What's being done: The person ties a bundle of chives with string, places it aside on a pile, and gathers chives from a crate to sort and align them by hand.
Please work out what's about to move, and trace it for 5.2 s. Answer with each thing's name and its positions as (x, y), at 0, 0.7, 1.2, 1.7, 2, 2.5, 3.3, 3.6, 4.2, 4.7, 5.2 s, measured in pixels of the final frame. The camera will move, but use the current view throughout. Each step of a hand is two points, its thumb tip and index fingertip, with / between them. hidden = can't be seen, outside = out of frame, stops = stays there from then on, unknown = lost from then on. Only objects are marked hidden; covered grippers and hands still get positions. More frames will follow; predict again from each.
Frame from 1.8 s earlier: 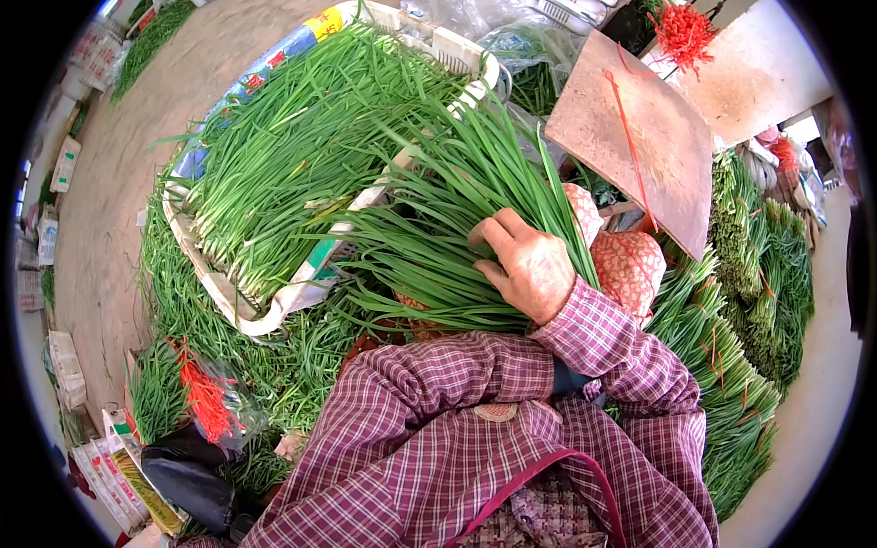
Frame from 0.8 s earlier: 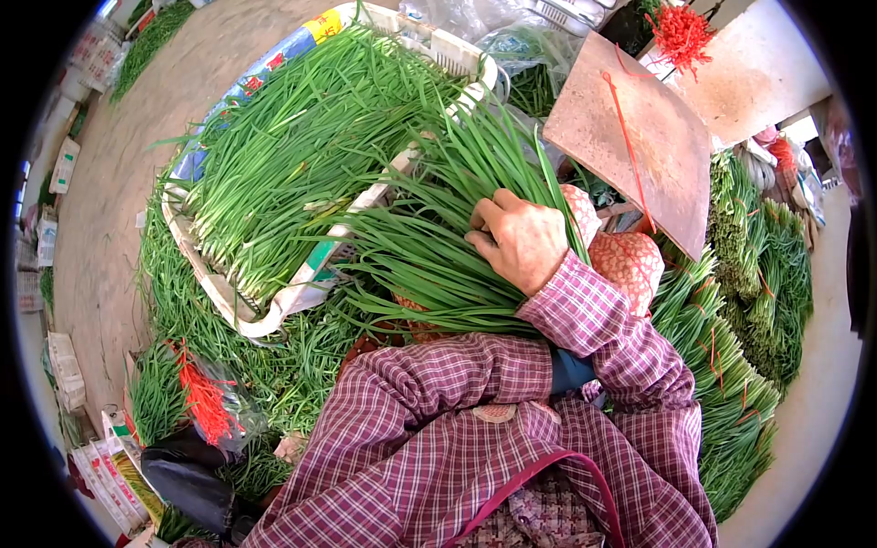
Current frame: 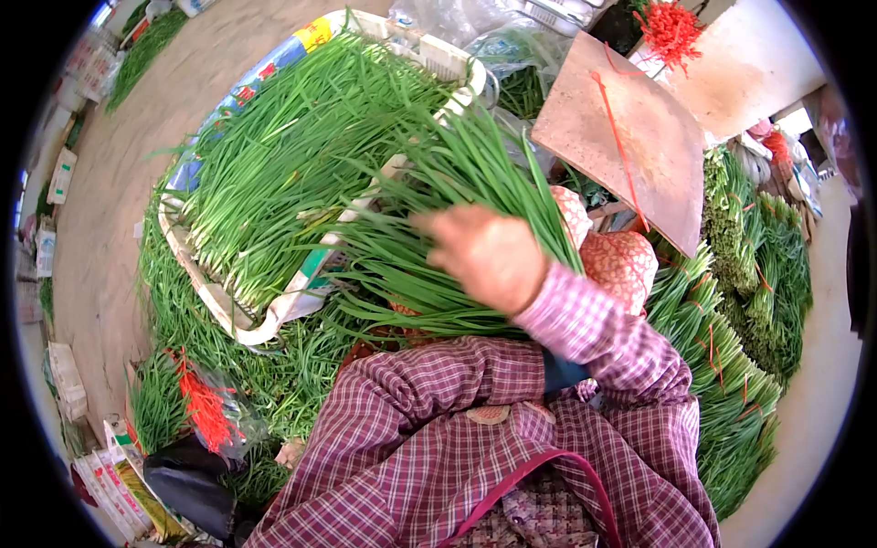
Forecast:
bunch of green chives: (462, 244) (473, 250) (471, 244) (473, 244) (462, 173) (285, 119) (320, 96) (331, 80) (370, 12) (799, 124) (642, 153)
right hand: (439, 251)/(426, 215) (555, 148)/(553, 145) (520, 135)/(527, 131) (551, 63)/(555, 50) (569, 72)/(546, 26) (526, 167)/(525, 139) (509, 158)/(508, 146) (495, 136)/(498, 122) (570, 118)/(611, 53) unknown

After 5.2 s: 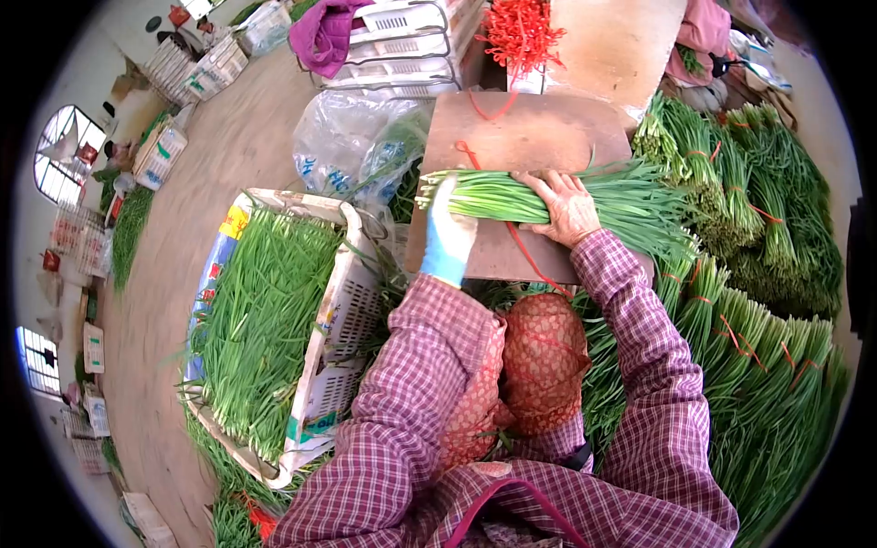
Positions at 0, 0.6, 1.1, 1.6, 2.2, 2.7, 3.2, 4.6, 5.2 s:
bunch of green chives: (548, 200) (540, 196) (525, 186) (566, 192) stops
bunch of green chives: hidden hidden hidden hidden (225, 367) (235, 379) (241, 377) (255, 364) (222, 366)
left hand: (443, 175)/(455, 168) (511, 234)/(491, 161) (348, 324)/(301, 277) (224, 433)/(221, 438) (216, 444)/(221, 443) (216, 445)/(222, 443) (216, 446)/(220, 439) (220, 330)/(218, 318) (119, 366)/(121, 357)
right hand: (529, 227)/(518, 169) (519, 245)/(518, 170) (481, 228)/(477, 159) (246, 402)/(214, 373) (238, 429)/(207, 403) (253, 435)/(232, 419) (258, 438)/(239, 427) (250, 451)/(233, 439) (220, 439)/(210, 422)

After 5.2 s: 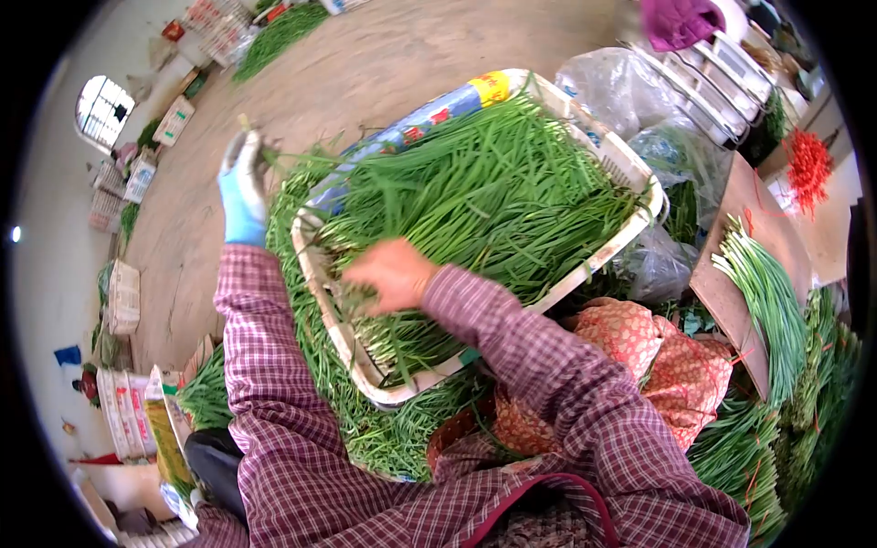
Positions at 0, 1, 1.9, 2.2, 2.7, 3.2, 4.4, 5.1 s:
bunch of green chives: (452, 233) (387, 212) (359, 247) (327, 74) (721, 166) (635, 307) (553, 295) (549, 323)
left hand: (256, 136)/(261, 127) (418, 225)/(362, 201) (466, 254)/(450, 218) (473, 256)/(444, 223) (360, 331)/(346, 279) (571, 318)/(596, 248) (569, 348)/(582, 320) (538, 405)/(539, 370)
right hand: (357, 312)/(353, 282) (361, 230)/(351, 175) (279, 278)/(268, 248) unknown

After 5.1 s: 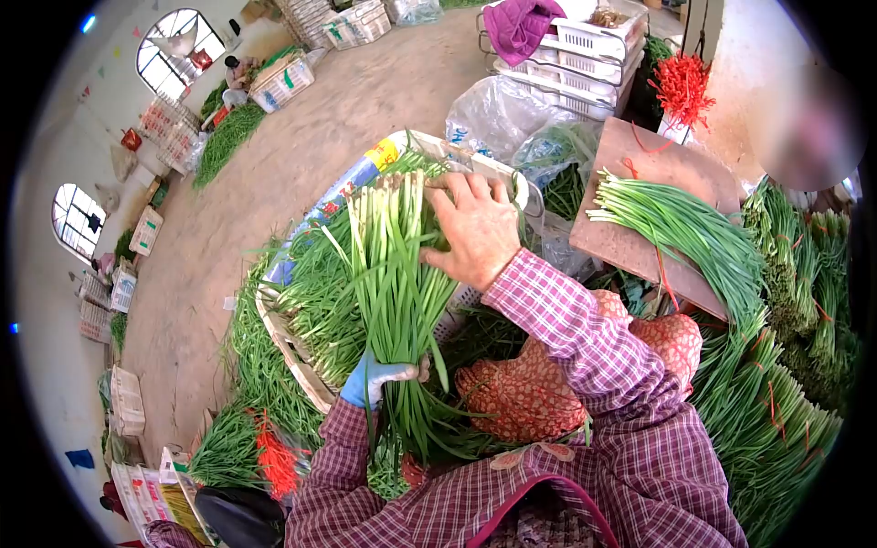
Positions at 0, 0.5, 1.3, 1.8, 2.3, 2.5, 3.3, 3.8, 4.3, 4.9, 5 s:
bunch of green chives: (397, 301) (397, 313) (388, 325) (377, 331) (389, 329) (391, 330) (373, 327) (367, 305) (367, 305) (372, 310) (371, 312)
left hand: (414, 370)/(419, 348) (403, 392)/(410, 362) (383, 400)/(402, 372) (376, 401)/(391, 375) (395, 397)/(399, 372) (397, 396)/(401, 371) (383, 388)/(376, 353) (356, 355)/(337, 309) (336, 338)/(332, 285) (334, 337)/(341, 289) (330, 341)/(334, 296)
right hand: (424, 245)/(432, 201) (477, 195)/(489, 189) (451, 251)/(442, 241) (470, 238)/(471, 221) (440, 264)/(447, 255) (431, 275)/(439, 258) (523, 232)/(535, 219) (510, 241)/(515, 236) (425, 269)/(451, 249) (460, 256)/(472, 257) (489, 244)/(500, 245)

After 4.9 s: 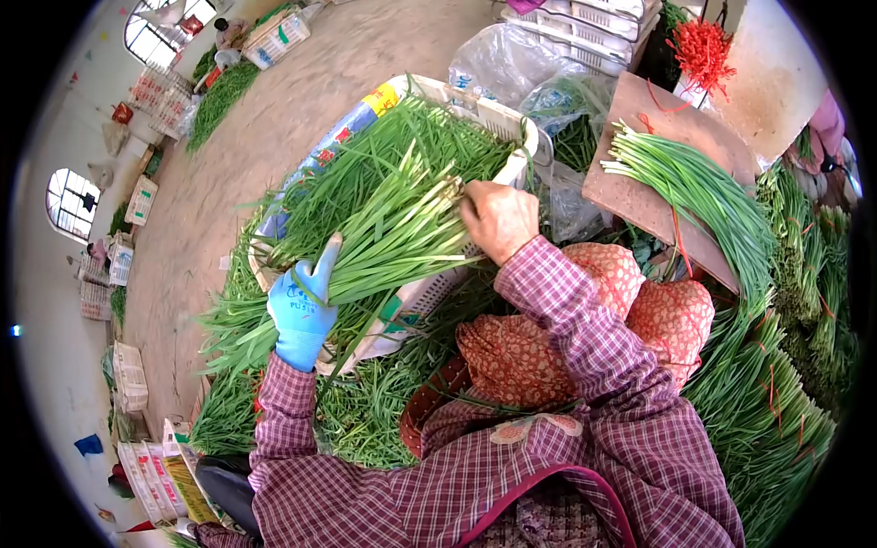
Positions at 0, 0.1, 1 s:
bunch of green chives: (367, 260) (366, 262) (378, 278)
left hand: (327, 291)/(334, 238) (323, 296)/(326, 245) (327, 306)/(351, 258)
right hand: (465, 200)/(478, 202) (496, 189)/(508, 191) (443, 173)/(446, 166)

